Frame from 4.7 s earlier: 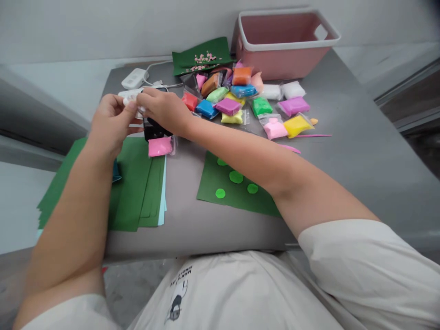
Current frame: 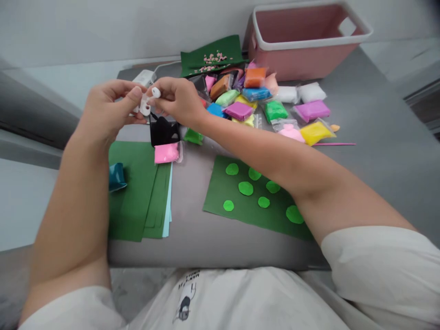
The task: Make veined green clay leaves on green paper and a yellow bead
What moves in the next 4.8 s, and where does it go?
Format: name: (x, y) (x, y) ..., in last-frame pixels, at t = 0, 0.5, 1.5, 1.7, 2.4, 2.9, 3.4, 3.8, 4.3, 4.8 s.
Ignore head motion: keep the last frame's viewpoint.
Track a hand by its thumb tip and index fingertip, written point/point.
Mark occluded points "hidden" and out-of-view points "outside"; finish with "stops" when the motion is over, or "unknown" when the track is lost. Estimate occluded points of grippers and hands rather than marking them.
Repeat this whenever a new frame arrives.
white earbud case: (144, 105) (144, 106) (146, 102) (148, 105) (148, 105) (148, 107) (134, 101) (131, 125) (130, 129) (130, 129)
white earbud: (155, 93) hidden hidden (150, 92) (151, 100) (151, 101) hidden hidden hidden hidden
left hand: (150, 89)/(147, 94) (152, 90)/(147, 96) (150, 88)/(147, 95) (152, 88)/(147, 98) (153, 90)/(148, 100) (158, 97)/(152, 100) (134, 99)/(131, 98) (137, 130)/(121, 120) (195, 138)/(193, 129) (219, 151)/(227, 148)

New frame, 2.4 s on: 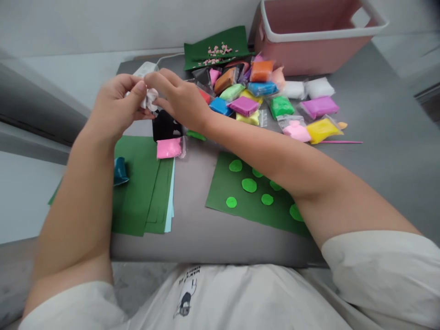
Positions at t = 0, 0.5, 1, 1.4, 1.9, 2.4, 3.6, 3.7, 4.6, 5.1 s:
white earbud case: (150, 99) (150, 101) (135, 95) (132, 119) (131, 123) stops
green paper with clay leaves: (261, 193) (261, 193) (261, 193) (261, 193) (261, 193) (255, 192) (253, 194) (254, 195) (264, 211) (264, 211)
light pink clay bag: (296, 130) (296, 130) (296, 130) (296, 130) (296, 130) (296, 130) (318, 110) (302, 115) (295, 130) (295, 130)
yellow clay bag: (323, 129) (323, 129) (323, 129) (323, 129) (323, 129) (323, 129) (323, 129) (325, 127) (354, 100) (239, 182)
left hand: (156, 83)/(150, 93) (161, 90)/(154, 93) (135, 92)/(133, 91) (138, 125)/(122, 114) (198, 133)/(196, 124) (222, 147)/(230, 144) (210, 165)/(220, 159) (212, 166)/(221, 159) (260, 179)/(252, 137) (274, 188)/(235, 161)
right hand: (155, 99)/(147, 89) (154, 101)/(161, 106) (158, 103)/(153, 92) unknown

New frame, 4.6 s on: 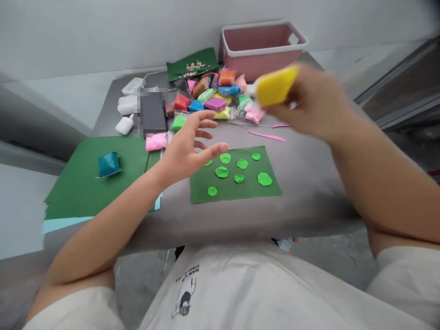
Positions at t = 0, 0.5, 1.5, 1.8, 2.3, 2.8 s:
yellow clay bag: (275, 87) (204, 144) (195, 137) (191, 139) stops
small orange clay piece: (293, 115) (293, 115) (292, 116) (239, 135) (223, 152) (274, 103)
left hand: (225, 148)/(217, 120) (224, 141)/(207, 139) (198, 140)/(193, 131) (212, 141)/(214, 139) (232, 155)/(225, 146) (220, 142)/(218, 149)
right hand: (264, 113)/(266, 97) (221, 156)/(224, 158) (290, 116)/(292, 112) (236, 134)/(237, 130) (218, 153)/(219, 146) (269, 104)/(265, 98)

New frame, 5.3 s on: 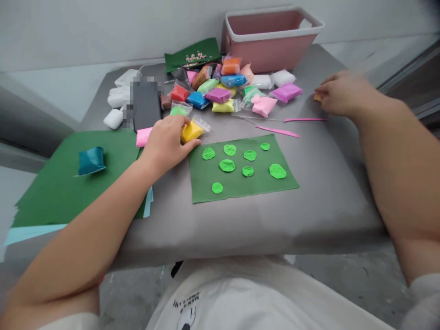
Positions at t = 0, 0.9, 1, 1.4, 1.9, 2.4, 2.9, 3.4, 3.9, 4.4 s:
yellow clay bag: (192, 131) (220, 135) (220, 136) (221, 137) (219, 136) (224, 129) (234, 123) (227, 138) (219, 147) (224, 153)
small orange clay piece: (318, 96) (300, 87) stops
left hand: (198, 144)/(190, 129) (217, 151)/(225, 124) (220, 152)/(225, 124) (222, 152)/(225, 127) (219, 150)/(224, 124) (220, 143)/(222, 119) (231, 139)/(223, 156) (243, 156)/(228, 116) (215, 152)/(212, 147) (217, 158)/(214, 153)
right hand: (316, 98)/(311, 97) (238, 117)/(245, 126) (230, 136)/(239, 144) (231, 136)/(239, 146) (232, 137)/(233, 137) (238, 136)/(241, 143) (236, 145)/(241, 158) (240, 146)/(246, 154) (234, 149)/(231, 153) (231, 159)/(228, 162)

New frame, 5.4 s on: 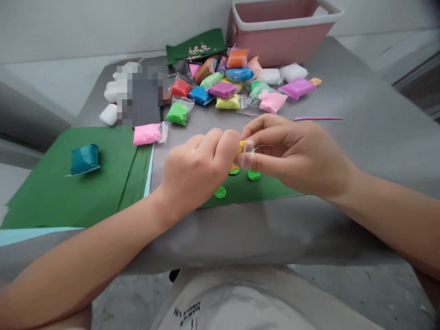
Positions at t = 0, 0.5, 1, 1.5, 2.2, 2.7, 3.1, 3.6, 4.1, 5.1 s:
yellow clay bag: (238, 154) (232, 150) (235, 152) (235, 155) (217, 138) (221, 142) (225, 146) (227, 154) (224, 147) (232, 155)
left hand: (236, 149)/(225, 153) (222, 152)/(219, 148) (223, 152)/(222, 148) (226, 155)/(223, 149) (229, 153)/(212, 140) (228, 153)/(215, 149) (236, 158)/(222, 152) (251, 165)/(235, 158) (256, 150)/(239, 152) (250, 151)/(242, 142)
right hand: (227, 166)/(235, 164) (239, 147)/(235, 153) (235, 149)/(243, 154) (232, 163)/(242, 162) (255, 101)/(249, 124) (248, 126)/(254, 129) (243, 144)/(233, 139) (240, 175)/(226, 164) (244, 153)/(245, 155) (243, 138)/(249, 122)

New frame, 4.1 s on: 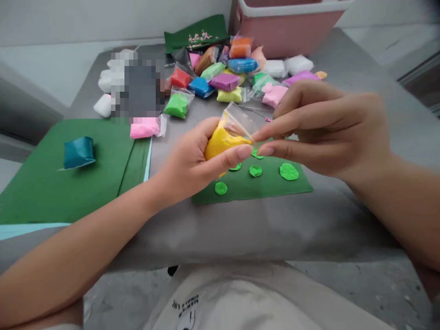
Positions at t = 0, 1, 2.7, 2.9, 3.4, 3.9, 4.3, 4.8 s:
yellow clay bag: (228, 140) (237, 149) (320, 84) (310, 100) stops
small yellow clay bead: hidden hidden hidden (362, 57) (255, 141) (243, 129) (240, 131) (237, 133)
left hand: (263, 143)/(242, 146) (256, 145)/(247, 135) (241, 128)/(226, 123) (235, 132)/(228, 121) (265, 139)/(240, 135) (259, 141)/(235, 128) (260, 134)/(229, 134) (254, 132)/(232, 135)
right hand: (249, 147)/(250, 149) (249, 130)/(254, 113) (313, 62)/(323, 62) (317, 62)/(317, 57) (242, 154)/(248, 139) (244, 160)/(232, 132) (253, 168)/(231, 118) (265, 150)/(232, 114)

